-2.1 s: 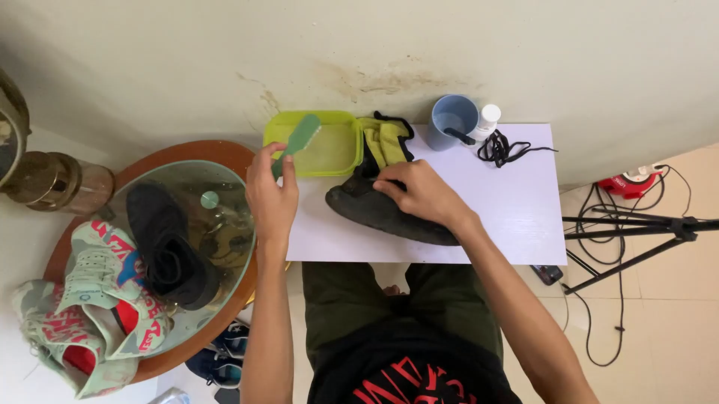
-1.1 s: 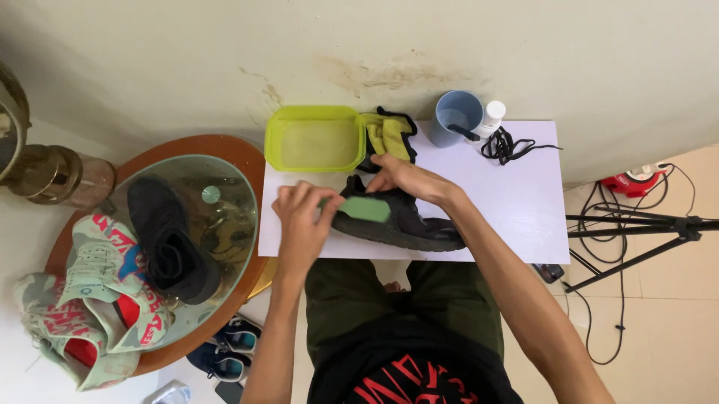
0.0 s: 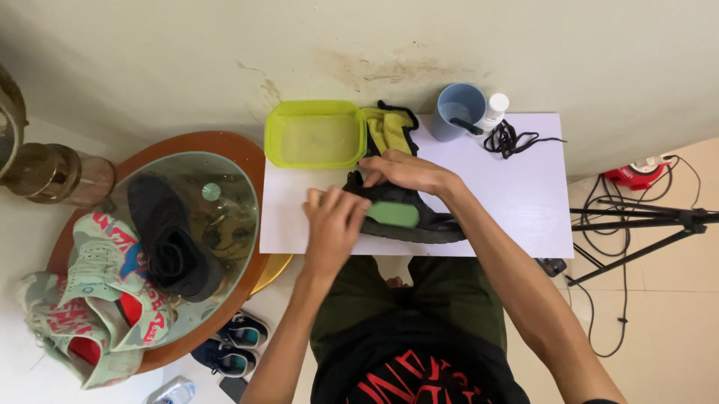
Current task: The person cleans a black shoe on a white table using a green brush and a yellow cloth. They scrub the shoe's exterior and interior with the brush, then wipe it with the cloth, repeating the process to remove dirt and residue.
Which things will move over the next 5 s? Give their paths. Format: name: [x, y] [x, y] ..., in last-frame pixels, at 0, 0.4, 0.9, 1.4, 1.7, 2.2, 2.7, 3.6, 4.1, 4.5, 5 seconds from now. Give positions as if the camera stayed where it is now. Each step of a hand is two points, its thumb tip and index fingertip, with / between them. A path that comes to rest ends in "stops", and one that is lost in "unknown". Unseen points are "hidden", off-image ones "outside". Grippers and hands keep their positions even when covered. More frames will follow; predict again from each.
green brush: [377, 211] [369, 207] [371, 196] [382, 212] [357, 201] [379, 220] [347, 204] [349, 211] [345, 212] [356, 216] [364, 227]
left hand: [370, 203]/[366, 209] [363, 196]/[356, 200] [362, 188]/[355, 198] [368, 202]/[355, 226] [344, 189]/[330, 213] [375, 198]/[352, 221] [349, 189]/[328, 199] [341, 203]/[326, 224] [339, 217]/[335, 218] [353, 232]/[342, 222] [357, 243]/[349, 232]
right hand: [364, 159]/[362, 184] [364, 160]/[361, 187] [364, 152]/[361, 187] [363, 148]/[359, 187] [364, 150]/[361, 184] [360, 157]/[359, 191] [362, 160]/[361, 189] [362, 164]/[361, 191] [397, 177]/[379, 172] [396, 172]/[389, 178] [392, 172]/[388, 185]

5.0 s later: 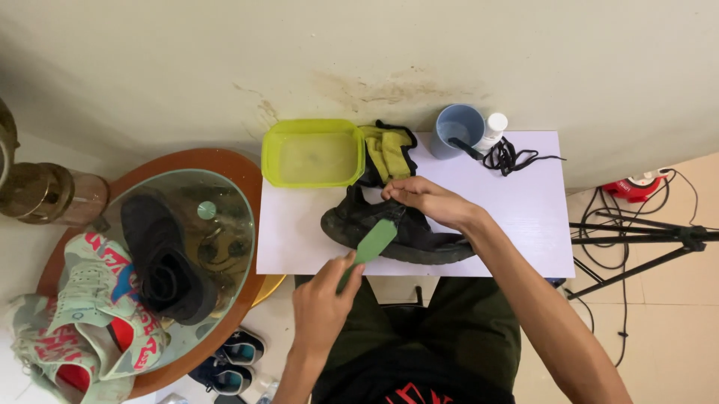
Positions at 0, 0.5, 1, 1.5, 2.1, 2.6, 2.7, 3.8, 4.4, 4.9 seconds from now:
green brush: [365, 252] [367, 256] [334, 244] [365, 228] [365, 215] [376, 209] [382, 217] [363, 216] [388, 221] [359, 213]
left hand: [358, 269]/[350, 258] [361, 272]/[355, 260] [332, 256]/[320, 259] [352, 228]/[361, 221] [356, 208]/[358, 211] [366, 206]/[367, 208] [375, 212]/[373, 215] [355, 212]/[354, 213] [381, 216]/[377, 218] [353, 213]/[346, 212]

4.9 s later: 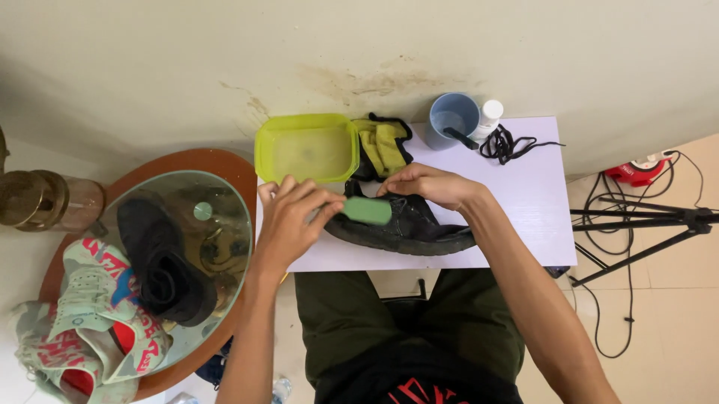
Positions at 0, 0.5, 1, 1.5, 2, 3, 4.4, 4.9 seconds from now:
green brush: [351, 208] [368, 202] [363, 213] [372, 223] [293, 167] [286, 163] stops
black shoe: [400, 224] [401, 228] [401, 229] [400, 226] [395, 220] [396, 217] [412, 243] [411, 239]
yellow and grey cloth: [382, 147] [382, 147] [382, 147] [382, 147] [382, 147] [376, 146] [386, 187] [383, 175]
left hand: [345, 208]/[339, 207] [362, 202]/[359, 202] [358, 216]/[351, 219] [364, 225]/[360, 227] [284, 180]/[285, 167] [372, 217]/[366, 184] [347, 188]/[349, 199] [353, 176]/[358, 184]
right hand: [391, 183]/[379, 193] [390, 186]/[378, 196] [391, 185]/[378, 198] [391, 185]/[380, 196] [389, 179]/[374, 189] [374, 173]/[374, 130] [411, 183]/[374, 156] [415, 154]/[396, 148]

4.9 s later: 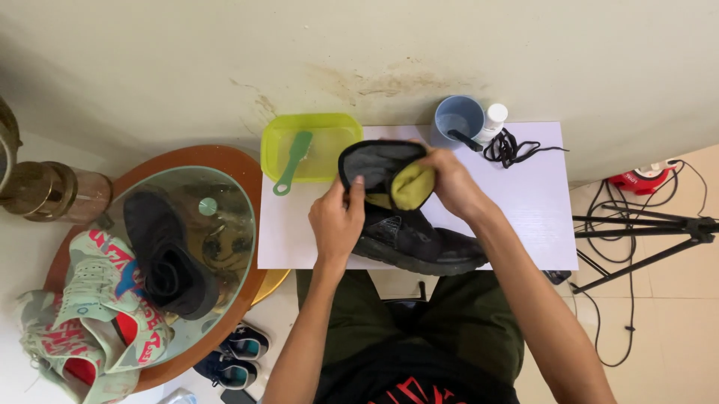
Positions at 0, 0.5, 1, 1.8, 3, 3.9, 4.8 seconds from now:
yellow and grey cloth: [386, 176] [399, 166] [421, 151] [397, 183] [375, 214] [415, 205] [422, 183]
left hand: [356, 176]/[361, 185] [368, 175]/[346, 164] [367, 176]/[361, 178] [355, 184]/[354, 207] [379, 213]/[371, 168] [358, 183]/[368, 181] [391, 234]/[378, 218]
right hand: [418, 156]/[399, 150] [441, 144]/[425, 147] [461, 123]/[443, 124] [422, 167]/[412, 163] [382, 221]/[364, 214] [433, 205]/[410, 197] [438, 187]/[428, 165]

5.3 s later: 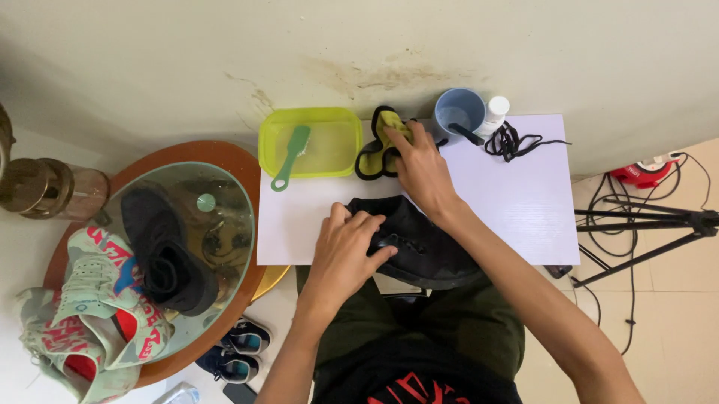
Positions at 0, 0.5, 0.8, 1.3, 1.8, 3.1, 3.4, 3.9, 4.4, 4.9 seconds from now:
green brush: [291, 157] [291, 157] [291, 157] [291, 157] [291, 157] [304, 148] [316, 151] [311, 161] [379, 241] [365, 262]
black shoe: [415, 244] [423, 237] [425, 233] [403, 249] [438, 217] [431, 220] stops
yellow and grey cloth: [390, 144] [404, 139] stops
left hand: [391, 250]/[384, 220] [403, 236]/[407, 229] [407, 212]/[411, 211] [395, 210]/[408, 208] [404, 255]/[403, 211] [306, 154]/[304, 142] [317, 156]/[316, 143] [311, 175]/[307, 161] [377, 250]/[370, 257] [361, 270]/[355, 285]
right hand: [405, 162]/[388, 133] [394, 166]/[385, 161] [410, 234]/[409, 189] [408, 237]/[410, 229] [445, 203]/[459, 217] [408, 232]/[402, 222] [408, 225]/[404, 218] [412, 238]/[416, 216] [412, 238]/[409, 186] [408, 239]/[412, 177]

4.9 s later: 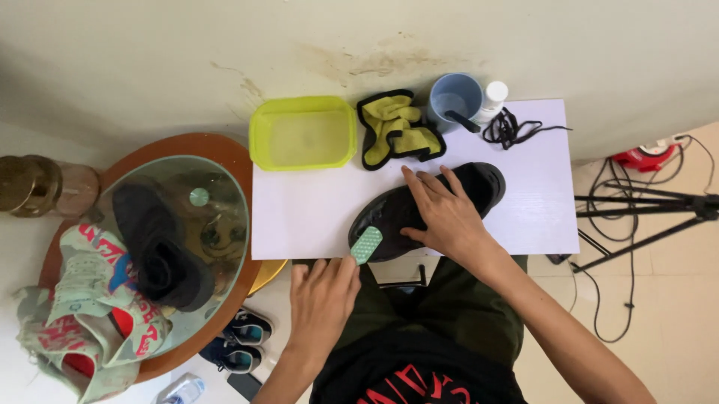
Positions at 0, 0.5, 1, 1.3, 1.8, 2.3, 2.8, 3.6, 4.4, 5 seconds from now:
green brush: [357, 257] [352, 241] [374, 209] [381, 213] [383, 208] [388, 203] [384, 214] [376, 239] [362, 243] [305, 137]
left hand: [354, 265]/[349, 280] [346, 253]/[337, 255] [371, 212]/[364, 213] [375, 214]/[365, 218] [379, 206]/[371, 210] [386, 203]/[377, 205] [382, 214]/[365, 219] [371, 241]/[365, 236] [356, 247]/[347, 243] [298, 137]/[303, 134]
right hand: [403, 232]/[406, 168] [405, 237]/[411, 163] [418, 205]/[427, 179] [420, 206]/[421, 180] [422, 203]/[420, 185] [423, 203]/[419, 185] [424, 203]/[420, 188] [421, 200]/[418, 188] [420, 201]/[417, 189] [413, 210]/[414, 184]

